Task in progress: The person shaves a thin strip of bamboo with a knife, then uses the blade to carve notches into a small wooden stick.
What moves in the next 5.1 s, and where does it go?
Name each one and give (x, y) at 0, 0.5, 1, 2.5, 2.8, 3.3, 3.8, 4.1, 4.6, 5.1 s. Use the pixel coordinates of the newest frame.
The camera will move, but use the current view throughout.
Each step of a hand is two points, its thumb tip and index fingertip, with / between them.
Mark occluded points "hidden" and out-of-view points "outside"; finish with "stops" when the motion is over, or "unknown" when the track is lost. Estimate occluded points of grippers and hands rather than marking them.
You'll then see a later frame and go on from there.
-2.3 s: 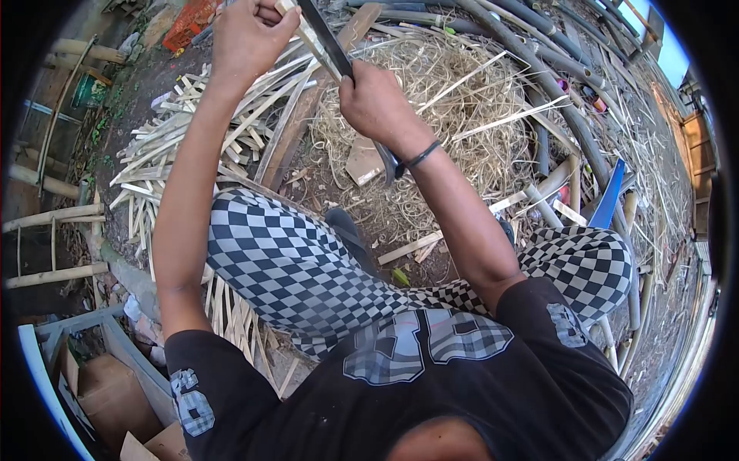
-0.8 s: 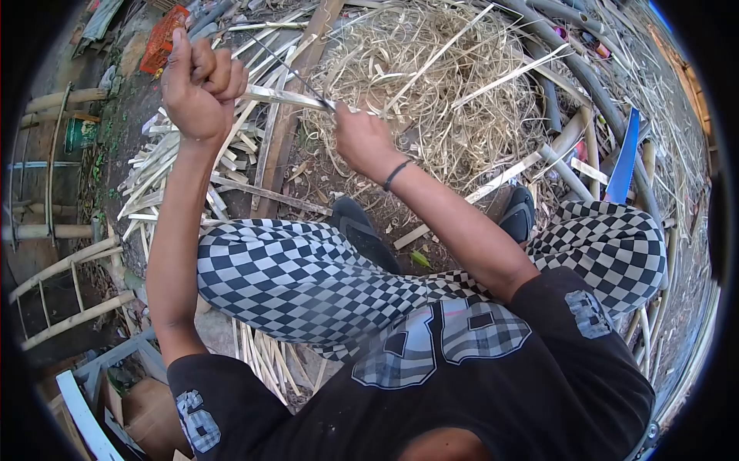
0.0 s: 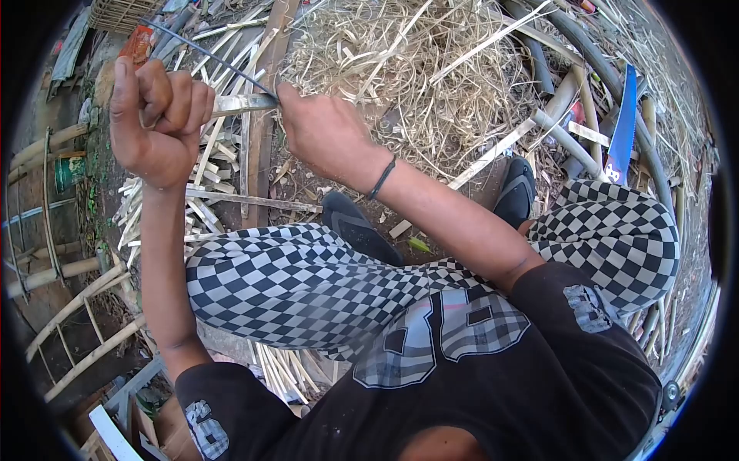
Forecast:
long dark-bladed knife: (231, 70) (265, 62) (249, 67) (254, 32) (253, 4) (248, 12) (243, 31) (248, 34) (262, 42) (292, 57)
thin bamboo strip: (245, 103) (265, 100) (256, 100) (231, 51) (234, 46) (230, 46) (229, 46) (231, 47) (232, 49) (244, 59)
left hand: (113, 68)/(146, 114) (127, 57)/(156, 109) (122, 62)/(146, 108) (201, 41)/(187, 21) (203, 41)/(182, 17) (198, 39)/(179, 23) (196, 38)/(178, 21) (202, 39)/(185, 21) (202, 36)/(181, 23) (202, 52)/(185, 39)
right hand: (298, 115)/(294, 103) (329, 112)/(327, 106) (319, 117)/(319, 106) (306, 84)/(315, 88) (297, 57)/(305, 62) (290, 70)/(300, 72) (295, 66)/(302, 67) (298, 70)/(307, 66) (313, 74)/(323, 74) (333, 94)/(339, 92)

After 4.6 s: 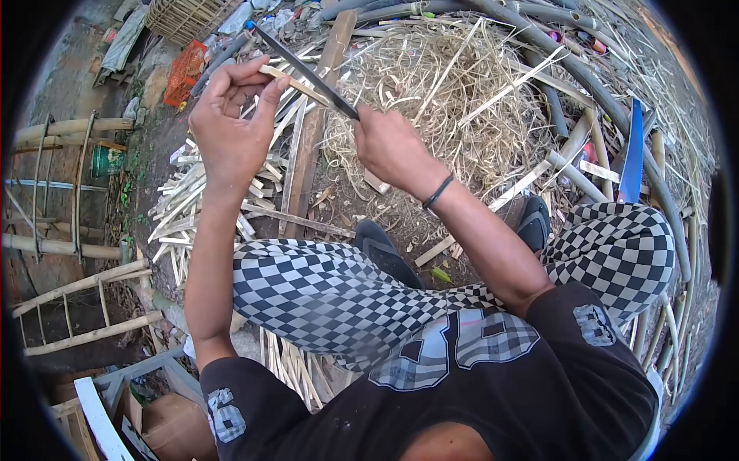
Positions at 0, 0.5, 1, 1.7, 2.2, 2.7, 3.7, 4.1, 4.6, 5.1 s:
long dark-bladed knife: (319, 84) (340, 99) (321, 117) (332, 123) (347, 126) (377, 133) (408, 140) (357, 130) (409, 146) (369, 117)
thin bamboo strip: (303, 89) (309, 98) (321, 127) (326, 129) (330, 128) (332, 126) (332, 120) (334, 120) (328, 116) (315, 115)
left hand: (280, 74)/(263, 57) (276, 85)/(262, 71) (215, 82)/(240, 121) (215, 82)/(230, 115) (222, 83)/(235, 113) (232, 81)/(244, 114) (223, 69)/(236, 99) (222, 69)/(237, 99) (176, 70)/(234, 69) (164, 82)/(246, 73)
right hand: (358, 117)/(366, 118) (372, 135)/(377, 134) (355, 156)/(358, 153) (367, 161)/(366, 152) (380, 157)/(380, 152) (403, 154)/(399, 146) (423, 156)/(423, 150) (395, 159)/(393, 153) (419, 170)/(425, 175) (388, 146)/(392, 153)

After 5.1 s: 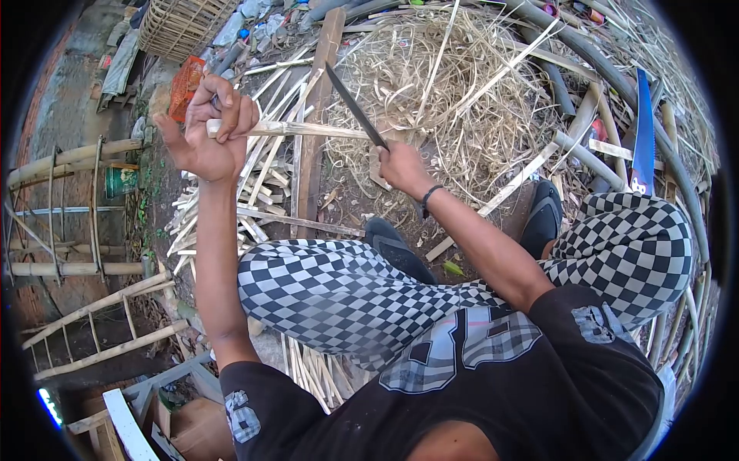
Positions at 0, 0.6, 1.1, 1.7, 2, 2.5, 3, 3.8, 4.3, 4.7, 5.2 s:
long dark-bladed knife: (361, 119) (298, 109) (284, 92) (309, 117) (326, 122) (346, 124) (366, 124) (314, 125) (390, 141) (297, 107) (280, 108)
thin bamboo strip: (293, 129) (272, 136) (280, 129) (298, 136) (309, 136) (320, 129) (321, 124) (304, 128) (302, 123) (300, 124) (313, 124)
left hand: (148, 119)/(224, 97) (173, 82)/(218, 110) (177, 76)/(226, 102) (181, 99)/(222, 126) (177, 104)/(218, 130) (180, 103)/(223, 128) (176, 101)/(221, 124) (160, 103)/(201, 123) (182, 82)/(210, 93) (172, 99)/(218, 109) (191, 112)/(223, 131)
right hand: (383, 146)/(388, 152) (335, 140)/(344, 144) (325, 139)/(338, 139) (349, 156)/(350, 148) (358, 164)/(356, 151) (377, 156)/(376, 144) (390, 152)/(389, 143) (358, 160)/(356, 150) (401, 169)/(403, 168) (332, 150)/(336, 145) (337, 151)/(333, 140)

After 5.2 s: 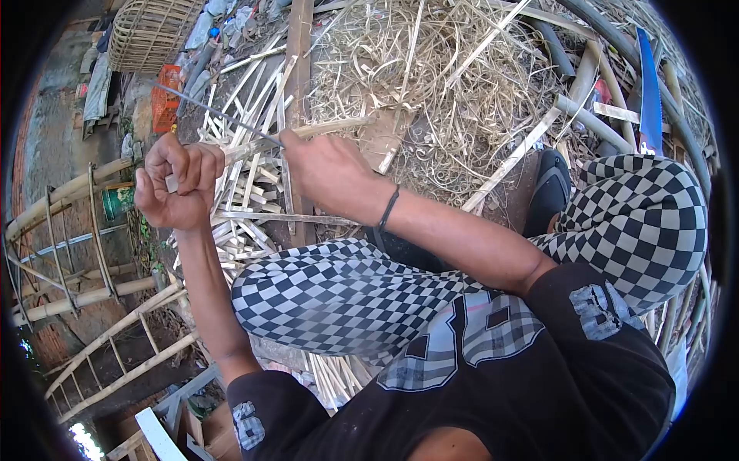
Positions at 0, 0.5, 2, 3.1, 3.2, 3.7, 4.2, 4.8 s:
long dark-bladed knife: (238, 122) (238, 122) (275, 107) (387, 128) (391, 127) (255, 120) (242, 138) (314, 123)
left hand: (132, 171)/(175, 173) (133, 175)/(176, 176) (130, 136)/(160, 161) (129, 139)/(165, 153) (117, 150)/(165, 152) (124, 143)/(174, 156) (125, 143)/(161, 150) (115, 150)/(148, 156)
right hand: (309, 156)/(303, 144) (310, 155)/(303, 140) (334, 147)/(327, 131) (406, 152)/(406, 144) (411, 149)/(411, 142) (307, 160)/(312, 153) (306, 175)/(302, 162) (338, 148)/(338, 138)

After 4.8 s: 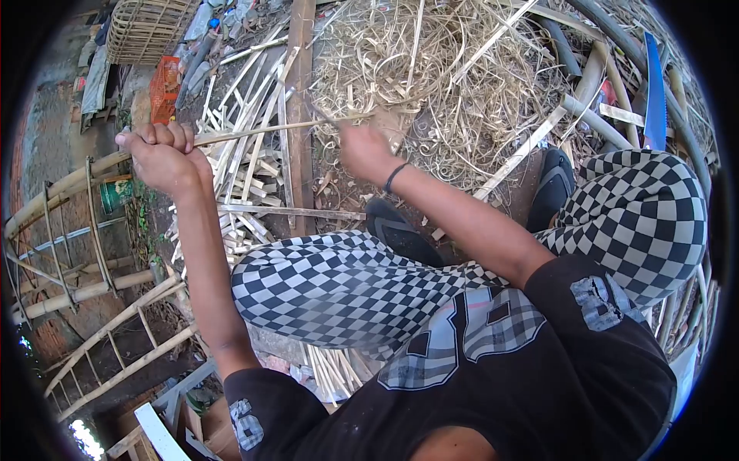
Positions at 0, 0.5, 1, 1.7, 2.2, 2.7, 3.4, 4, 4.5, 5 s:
long dark-bladed knife: (320, 113) (296, 108) (333, 119) (293, 112) (297, 112) (327, 120) (317, 106) (283, 103) (261, 100) (235, 98)
thin bamboo strip: (270, 130) (270, 127) (278, 128) (279, 124) (280, 123) (279, 123) (265, 121) (244, 124) (239, 123) (237, 127)
left hand: (119, 131)/(153, 138) (115, 128)/(148, 140) (126, 129)/(160, 143) (127, 121)/(159, 136) (127, 119)/(161, 133) (125, 129)/(163, 146) (135, 109)/(158, 119) (101, 146)/(147, 122) (105, 122)/(145, 116) (128, 97)/(155, 116)
right hand: (343, 138)/(344, 129) (330, 143)/(331, 134) (362, 140)/(360, 130) (349, 147)/(345, 138) (350, 145)/(344, 132) (359, 146)/(358, 138) (351, 131)/(356, 130) (326, 133)/(329, 126) (307, 131)/(307, 121) (292, 138)/(293, 113)

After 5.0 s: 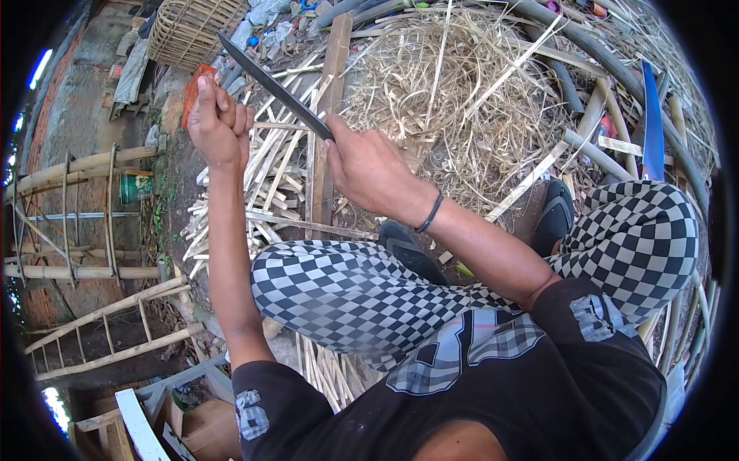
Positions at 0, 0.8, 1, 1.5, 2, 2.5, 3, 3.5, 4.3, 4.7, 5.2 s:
long dark-bladed knife: (291, 103) (306, 113) (314, 113) (322, 125) (345, 112) (306, 125) (310, 135) (337, 118) (337, 125) (291, 121) (335, 135)
thin bamboo strip: (289, 127) (301, 127) (308, 125) (316, 130) (317, 128) (312, 131) (316, 134) (316, 134) (311, 134) (309, 132) (303, 136)
left hand: (199, 78)/(220, 102) (192, 81)/(219, 99) (199, 81)/(223, 100) (191, 97)/(216, 112) (183, 90)/(209, 109) (180, 105)/(203, 117) (193, 114)/(215, 131) (192, 106)/(213, 122) (185, 101)/(208, 119) (175, 96)/(198, 112) (180, 112)/(199, 123)
right hand: (334, 143)/(336, 124) (350, 156)/(348, 139) (355, 155)/(351, 139) (358, 158)/(355, 144) (372, 149)/(368, 135) (344, 165)/(339, 151) (350, 167)/(340, 153) (374, 155)/(367, 139) (368, 158)/(364, 148) (347, 163)/(340, 150) (373, 171)/(369, 158)

